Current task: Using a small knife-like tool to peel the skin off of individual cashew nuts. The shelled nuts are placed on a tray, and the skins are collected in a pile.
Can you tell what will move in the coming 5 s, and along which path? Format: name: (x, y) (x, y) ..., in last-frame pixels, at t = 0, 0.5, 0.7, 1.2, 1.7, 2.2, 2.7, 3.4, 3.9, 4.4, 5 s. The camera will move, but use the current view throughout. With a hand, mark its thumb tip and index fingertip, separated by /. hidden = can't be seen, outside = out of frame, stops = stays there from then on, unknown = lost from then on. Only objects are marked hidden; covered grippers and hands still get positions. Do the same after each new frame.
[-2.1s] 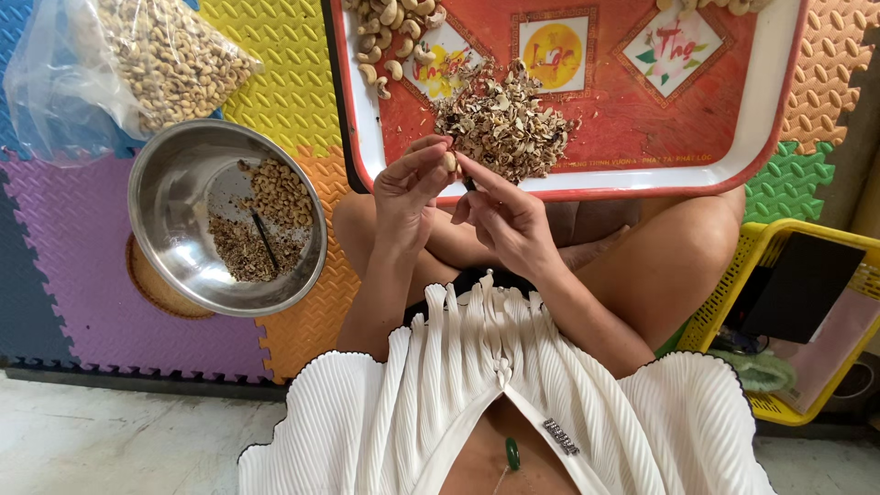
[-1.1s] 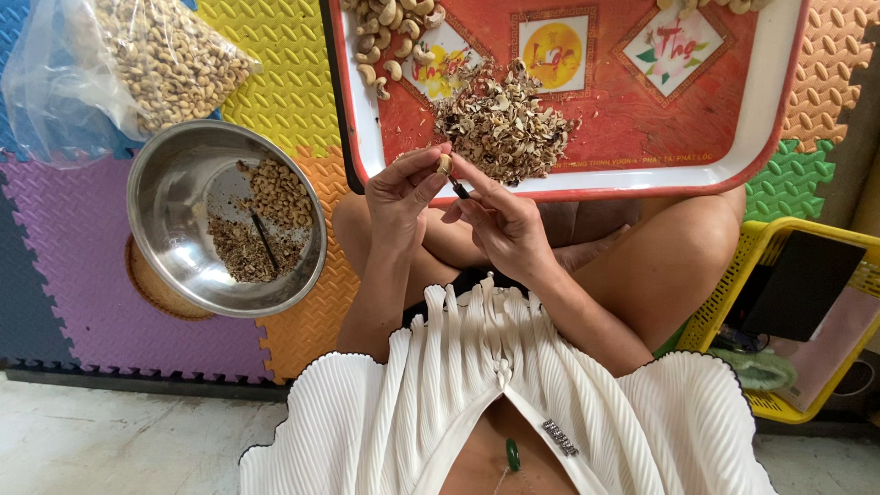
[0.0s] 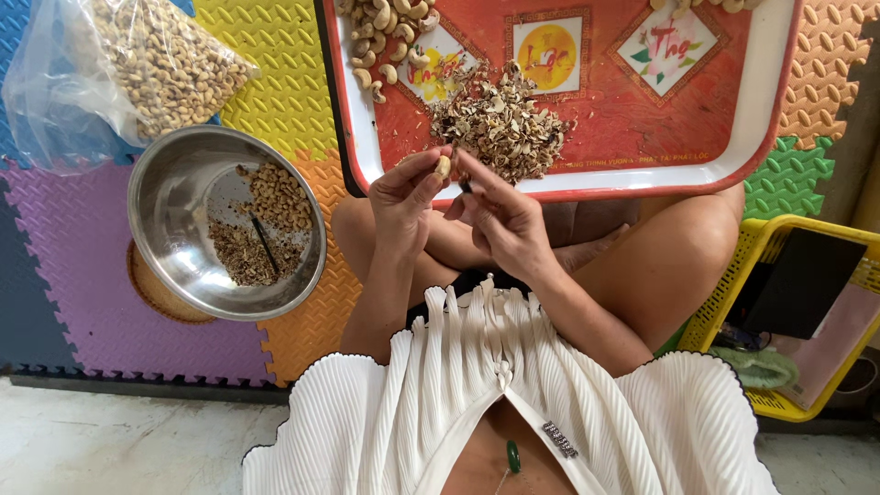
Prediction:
small black-handled peeling knife: (465, 187) (463, 187) (472, 179) (457, 194) (479, 175) (460, 193) (474, 182) (470, 186) (467, 188) (482, 182) (464, 189)
right hand: (466, 200)/(459, 154) (463, 199)/(456, 163) (474, 192)/(467, 150) (460, 205)/(450, 169) (482, 186)/(475, 143) (464, 205)/(454, 163) (477, 194)/(471, 147) (470, 196)/(470, 147) (468, 201)/(462, 159) (481, 185)/(477, 142) (465, 202)/(465, 156)

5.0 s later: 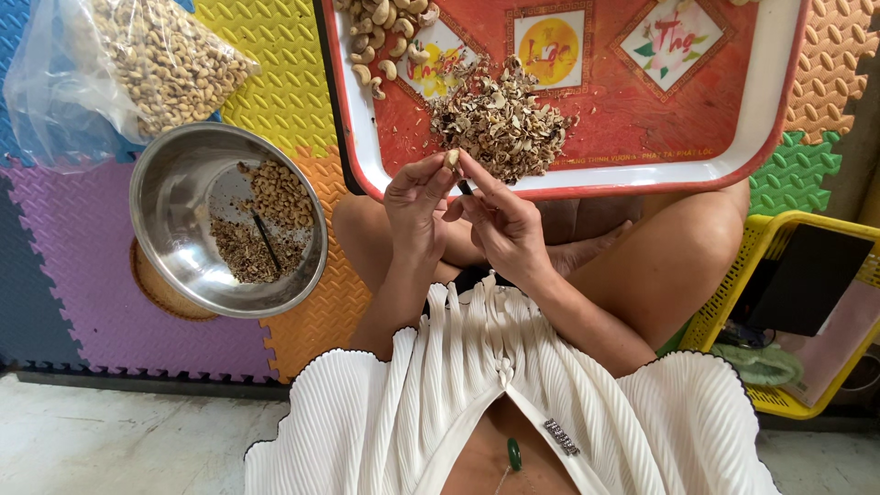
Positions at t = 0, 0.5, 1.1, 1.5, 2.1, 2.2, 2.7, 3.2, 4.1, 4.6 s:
small black-handled peeling knife: (465, 188) (468, 187) (468, 187) (468, 189) (467, 190) (468, 189) (467, 189) (463, 193) (466, 191) (496, 197)
left hand: (445, 172)/(436, 160) (446, 175)/(435, 164) (449, 177)/(438, 168) (448, 179)/(437, 168) (453, 182)/(441, 176) (454, 185)/(441, 179) (428, 173)/(426, 156) (446, 181)/(434, 170) (447, 183)/(436, 176) (441, 173)/(427, 136)
right hand: (466, 201)/(465, 156) (468, 199)/(465, 157) (468, 199)/(463, 161) (469, 204)/(463, 163) (466, 205)/(458, 165) (467, 204)/(459, 164) (471, 202)/(460, 158) (464, 205)/(461, 160) (468, 206)/(465, 162) (491, 175)/(486, 130)

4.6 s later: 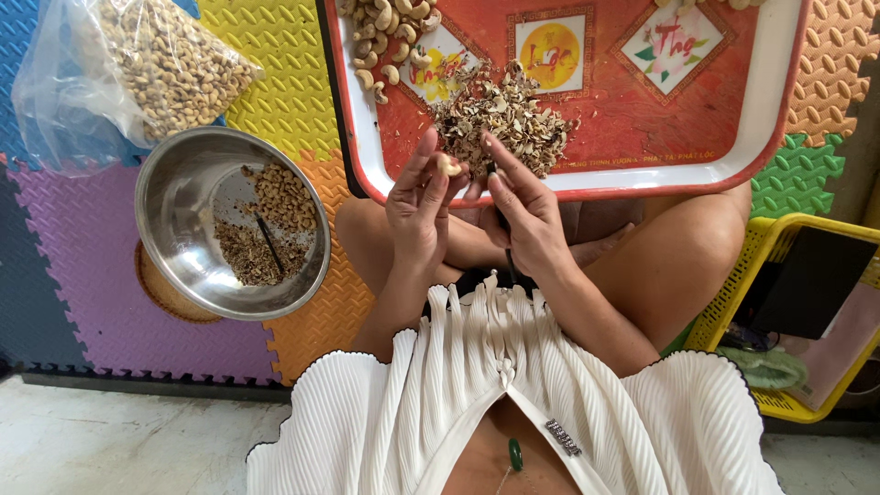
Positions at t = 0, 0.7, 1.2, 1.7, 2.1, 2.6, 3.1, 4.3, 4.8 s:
small black-handled peeling knife: (498, 199) (481, 178) (467, 191) (467, 190) (467, 187) (468, 186) (470, 184) (470, 184) (517, 185)
cashew nut: (448, 165) (456, 161) (449, 159) (448, 158) (449, 160) (450, 161) (452, 159) (453, 156) outside
left hand: (443, 176)/(429, 139) (440, 167)/(442, 157) (440, 171)/(437, 159) (441, 172)/(437, 161) (442, 171)/(438, 161) (444, 171)/(438, 162) (446, 171)/(441, 161) (448, 168)/(444, 159) outside
right hand: (492, 178)/(487, 133) (485, 191)/(480, 146) (467, 198)/(458, 153) (464, 194)/(453, 157) (467, 193)/(455, 155) (465, 194)/(452, 158) (470, 197)/(462, 158) (469, 190)/(459, 156) (503, 184)/(502, 141)

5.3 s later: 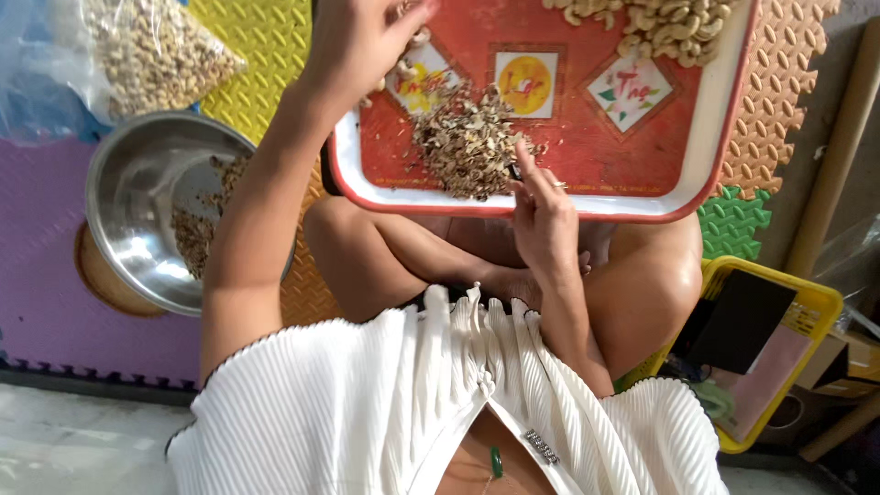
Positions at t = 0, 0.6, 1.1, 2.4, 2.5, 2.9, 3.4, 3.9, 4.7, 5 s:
small black-handled peeling knife: (516, 173) (519, 166) (531, 171) (477, 154) (475, 169) (464, 192) (462, 192) (443, 194) (441, 187) (447, 185)
cashew nut: hidden hidden hidden (410, 123) (415, 138) (449, 175) (439, 163) (437, 164) (431, 166) (435, 172)
left hand: (432, 4)/(400, 14) (492, 133)/(495, 125) (428, 93)/(425, 88) (401, 140)/(397, 128) (402, 154)/(403, 143) (443, 183)/(446, 158) (431, 175)/(429, 156) (426, 176)/(424, 163) (427, 178)/(421, 165) (429, 183)/(427, 169)
right hand: (522, 186)/(519, 144) (528, 181)/(521, 141) (515, 172)/(519, 158) (481, 164)/(470, 129) (478, 182)/(467, 142) (472, 199)/(458, 162) (468, 197)/(454, 165) (445, 199)/(433, 165) (442, 189)/(420, 161) (449, 187)/(436, 147)

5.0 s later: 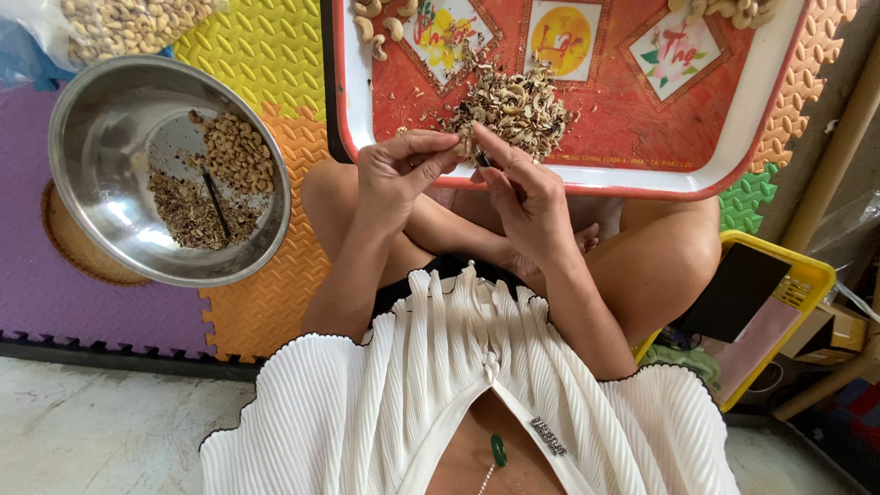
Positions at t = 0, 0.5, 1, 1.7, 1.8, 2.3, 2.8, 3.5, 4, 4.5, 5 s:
small black-handled peeling knife: (484, 162) (514, 176) (490, 167) (482, 166) (481, 164) (474, 164) (480, 168) (494, 144) (474, 158) (477, 157) (481, 154)
cashew nut: (463, 144) (464, 132) (456, 145) (457, 152) (456, 151) (450, 147) (449, 151) (453, 139) (456, 141) (457, 145) (437, 136)
left hand: (457, 157)/(454, 140) (455, 137)/(455, 125) (459, 149)/(441, 136) (452, 151)/(430, 138) (451, 149)/(429, 135) (448, 149)/(440, 125) (447, 151)/(432, 127) (444, 141)/(434, 121) (448, 147)/(442, 131) (450, 151)/(446, 138) (432, 145)/(434, 132)
right hand: (484, 163)/(476, 119) (512, 147)/(501, 112) (484, 174)/(479, 128) (477, 171)/(462, 136) (485, 167)/(466, 130) (477, 174)/(472, 124) (472, 173)/(457, 130) (493, 154)/(488, 109) (474, 172)/(469, 128) (471, 161)/(463, 125) (486, 158)/(476, 121)

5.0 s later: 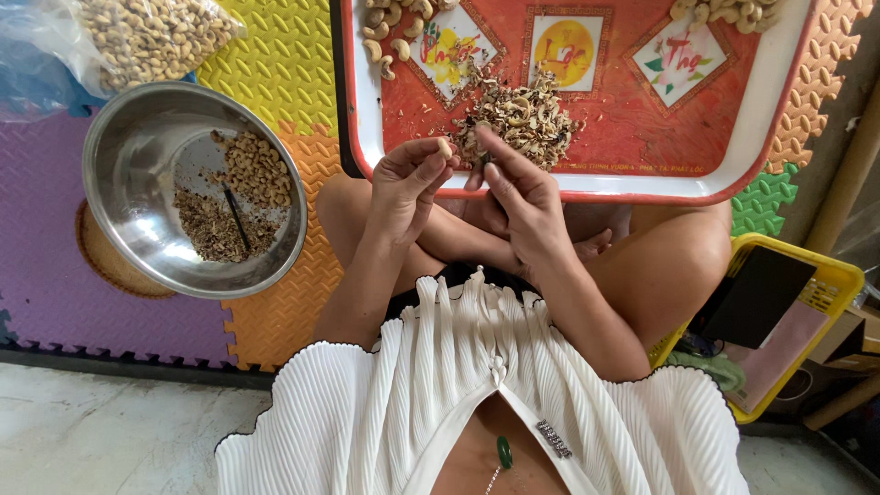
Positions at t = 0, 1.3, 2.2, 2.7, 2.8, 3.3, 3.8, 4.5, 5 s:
small black-handled peeling knife: (487, 165) (477, 182) (475, 179) (475, 174) (488, 174) (474, 176) (468, 177) (473, 173) (477, 170)
cashew nut: (444, 148) (454, 155) (459, 161) (460, 161) (455, 160) (452, 151) (450, 152) (458, 148) (460, 146)
left hand: (440, 158)/(441, 144) (449, 163)/(447, 155) (458, 171)/(449, 156) (462, 168)/(455, 156) (454, 167)/(446, 149) (438, 150)/(448, 140) (439, 153)/(448, 143) (448, 152)/(451, 141) (444, 146)/(455, 134)
right hand: (492, 169)/(481, 134) (468, 181)/(455, 153) (474, 187)/(465, 148) (476, 184)/(465, 154) (491, 171)/(476, 141) (477, 191)/(469, 149) (471, 185)/(468, 138) (486, 178)/(464, 142) (478, 182)/(479, 130)

